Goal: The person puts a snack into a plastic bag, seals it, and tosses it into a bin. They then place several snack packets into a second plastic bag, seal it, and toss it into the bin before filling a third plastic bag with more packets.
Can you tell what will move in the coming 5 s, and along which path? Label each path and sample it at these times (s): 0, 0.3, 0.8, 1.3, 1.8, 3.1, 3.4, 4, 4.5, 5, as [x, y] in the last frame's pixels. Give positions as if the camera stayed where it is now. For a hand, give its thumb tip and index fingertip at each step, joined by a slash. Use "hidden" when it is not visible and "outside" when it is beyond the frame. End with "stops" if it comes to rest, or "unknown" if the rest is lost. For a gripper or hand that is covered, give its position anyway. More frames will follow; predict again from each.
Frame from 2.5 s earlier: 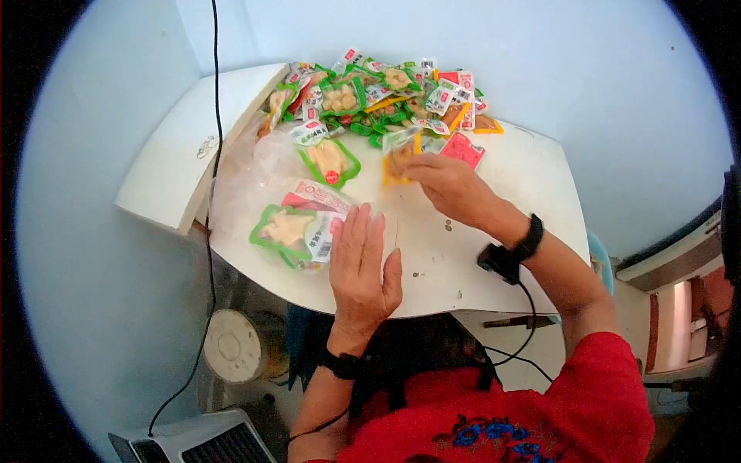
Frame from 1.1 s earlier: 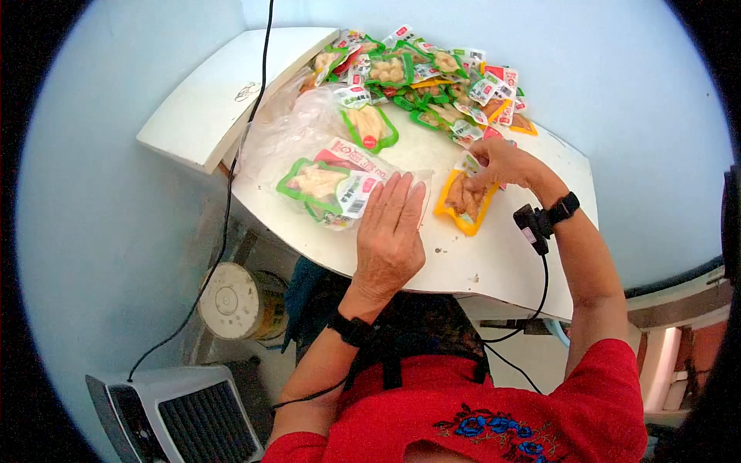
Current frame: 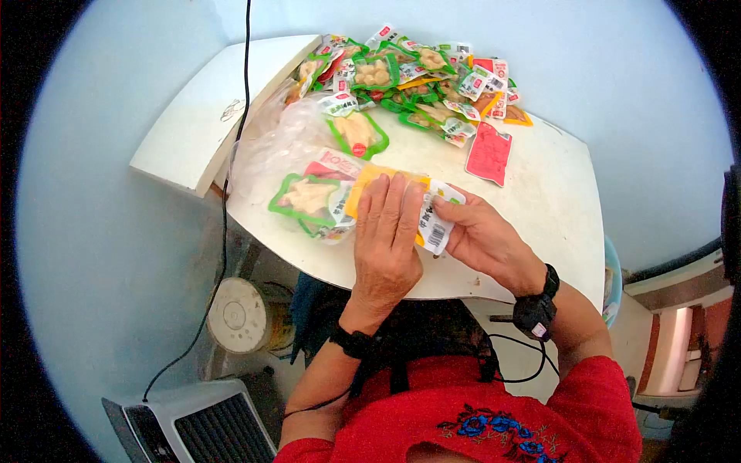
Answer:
orange-edged snack packet: [403, 206] [359, 179] [335, 175] [331, 174] [331, 173] [349, 178] [347, 176] [416, 238] [457, 223] hidden
clear zip bag of assorted snacks: [338, 199] [334, 198] [330, 199] [333, 198] [335, 197] [355, 203] [350, 198] [428, 176] [467, 158] [473, 140]
left hand: [401, 228]/[414, 185] [400, 227]/[412, 189] [403, 229]/[415, 191] [402, 229]/[414, 191] [403, 229]/[413, 190] [372, 257]/[388, 225] [353, 234]/[354, 208] [270, 112]/[306, 101] [328, 115]/[338, 101] [373, 78]/[347, 49]
right hand: [438, 195]/[418, 183] [404, 189]/[383, 180] [398, 175]/[371, 183] [374, 199]/[368, 198] [382, 185]/[368, 187] [420, 182]/[413, 172] [423, 168]/[408, 158] [504, 95]/[493, 101] [517, 101]/[517, 106] [509, 99]/[511, 102]

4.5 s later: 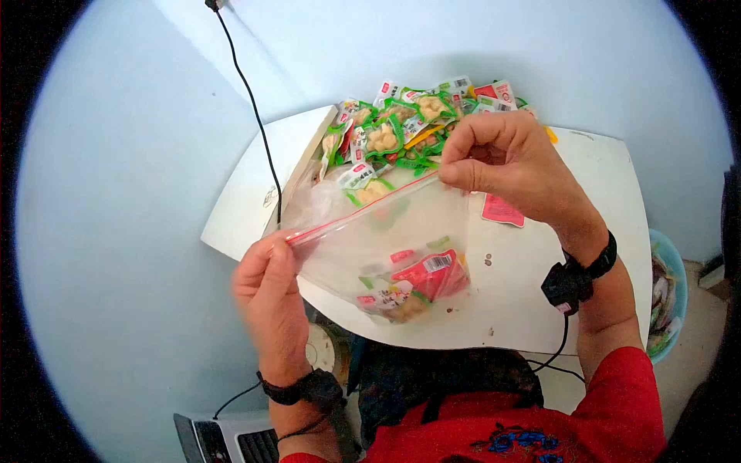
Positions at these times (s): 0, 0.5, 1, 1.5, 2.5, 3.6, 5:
clear zip bag of assorted snacks: [391, 252] [399, 232] [415, 235] [419, 242] [401, 246] [425, 288] [394, 288]
left hand: [279, 244]/[289, 228] [286, 223]/[276, 194] [374, 197]/[365, 200] [380, 204]/[367, 200] [306, 244]/[299, 246] [376, 284]/[367, 282] [363, 298]/[358, 243]
right hand: [442, 174]/[449, 176] [439, 173]/[445, 172] [440, 181]/[442, 174] [428, 190]/[432, 186] [429, 193]/[436, 192] [436, 308]/[420, 271] [442, 274]/[433, 253]

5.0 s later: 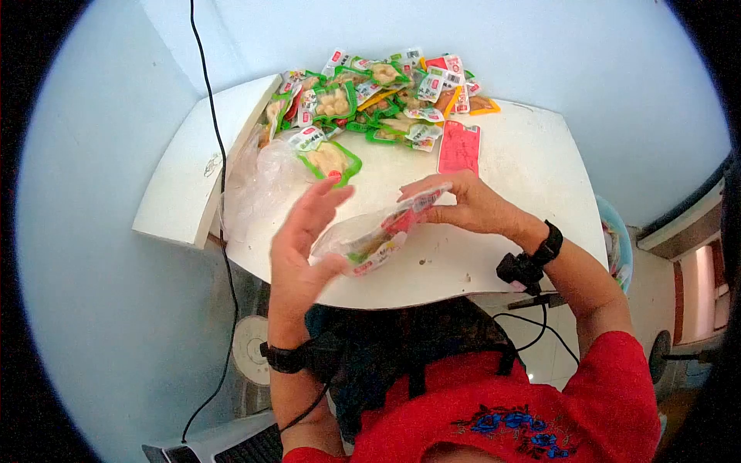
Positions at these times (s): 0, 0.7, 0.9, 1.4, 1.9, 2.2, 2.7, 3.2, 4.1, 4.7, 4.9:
orange-edged snack packet: hidden [469, 181] [495, 182] [585, 197] [675, 219] hidden hidden hidden hidden hidden hidden
clear zip bag of assorted snacks: [376, 234] [437, 212] [465, 224] [557, 228] [658, 236] [643, 240] [622, 242] [618, 238] hidden hidden hidden
clear zip bag with red seal: [264, 185] [264, 185] [264, 185] [264, 185] [264, 185] [264, 185] [264, 185] [264, 185] [264, 185] [263, 182] [279, 158]
left hand: [355, 240]/[337, 185] [362, 208]/[381, 199] [393, 213]/[414, 204] [509, 217]/[515, 207] [467, 246]/[457, 221] [464, 241]/[453, 222] [464, 250]/[455, 229] [479, 253]/[465, 231] [321, 227]/[318, 216] [291, 224]/[297, 220] [283, 223]/[294, 217]
right hand: [420, 218]/[408, 198] [516, 222]/[464, 182] [546, 262]/[502, 192] [588, 244]/[584, 203] [667, 237]/[670, 224] [653, 241]/[654, 228] [624, 235]/[625, 233] [621, 232]/[621, 236] [433, 149]/[418, 145] [276, 134]/[286, 129] [305, 90]/[302, 100]

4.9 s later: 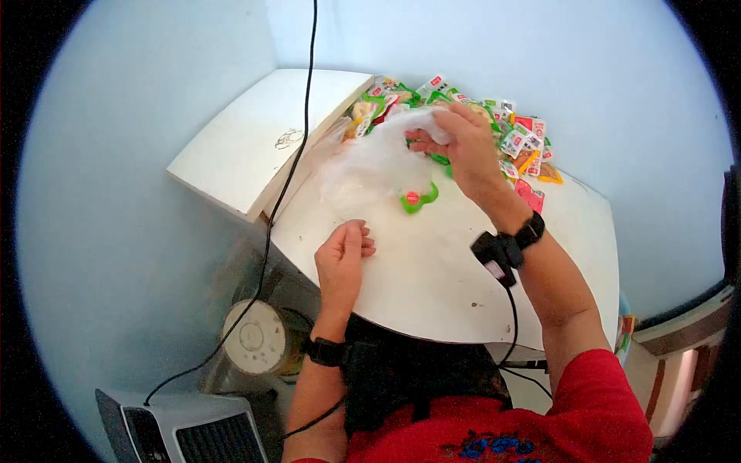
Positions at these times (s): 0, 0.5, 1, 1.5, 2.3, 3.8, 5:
clear zip bag with red seal: [376, 162] [437, 181] [524, 117] [527, 116] [508, 133] [424, 194] [410, 228]
clear zip bag with red seal: hidden [339, 240] [344, 236] [315, 175] [322, 144] [372, 154] [372, 154]
left hand: [355, 227]/[364, 224] [376, 241]/[352, 204] [344, 249]/[345, 243] [362, 205]/[354, 179] [348, 170]/[342, 149] [419, 229]/[435, 224] [386, 258]/[384, 258]
right hand: [437, 108]/[429, 117] [502, 154]/[486, 148] [582, 129]/[570, 122] [585, 130]/[576, 121] [581, 127]/[567, 120] [491, 171]/[489, 154] [500, 160]/[496, 167]

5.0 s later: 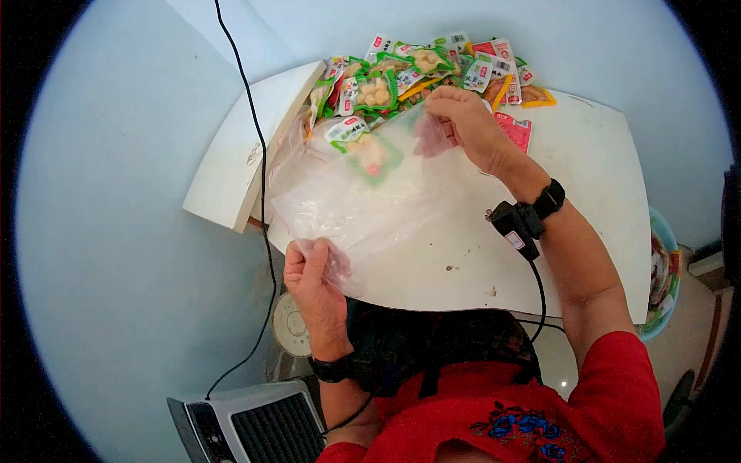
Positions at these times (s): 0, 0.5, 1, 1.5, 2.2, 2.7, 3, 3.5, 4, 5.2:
clear zip bag with red seal: [365, 203] [338, 208] [308, 216] [326, 208] [341, 211] [342, 208] [335, 201] [325, 206] [331, 201] [332, 207]
left hand: [318, 243]/[318, 243] [291, 239]/[294, 241] [245, 262]/[244, 261] [376, 234]/[366, 231] [404, 221]/[396, 226] [382, 210]/[376, 222] [377, 208]/[368, 215] [370, 211]/[362, 211] [392, 233]/[386, 209] [384, 240]/[376, 199]
right hand: [427, 106]/[426, 115] [407, 150]/[402, 150] [404, 168]/[407, 166] [385, 161]/[393, 188] [400, 167]/[410, 179] [408, 196]/[407, 187] [403, 189]/[407, 169] [410, 208]/[391, 209] [403, 207]/[360, 176] [469, 108]/[474, 107]

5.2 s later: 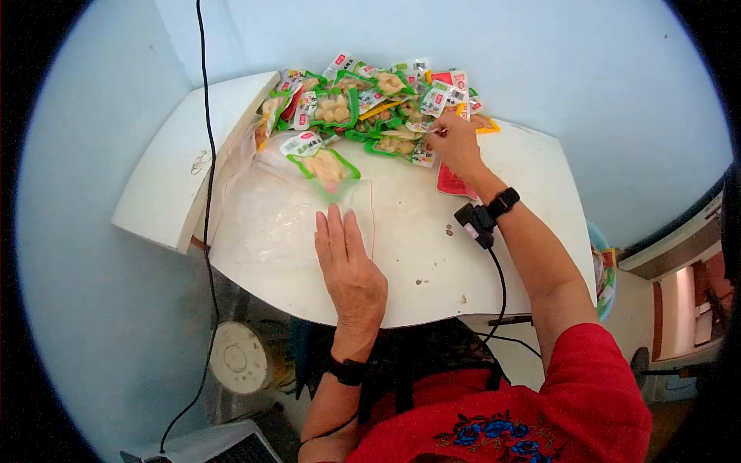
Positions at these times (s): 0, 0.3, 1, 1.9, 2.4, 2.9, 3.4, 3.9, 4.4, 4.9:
green packet of round snacks: [398, 146] [397, 146] [383, 186] [389, 194] [413, 226] [332, 229] [304, 233] [288, 242] stops
left hand: [354, 258]/[348, 214] [355, 258]/[348, 215] [353, 258]/[343, 216] [357, 258]/[345, 216] [360, 262]/[346, 214] [375, 260]/[369, 214] [378, 261]/[373, 215] [369, 265]/[365, 213] stops
right hand: [430, 131]/[433, 131] [426, 137]/[440, 142] [423, 200]/[421, 199] [410, 208]/[412, 173] [443, 217]/[437, 203] [376, 222]/[362, 214] [357, 211]/[342, 215] [332, 232]/[314, 220] [440, 152]/[439, 146] [428, 122]/[427, 121]

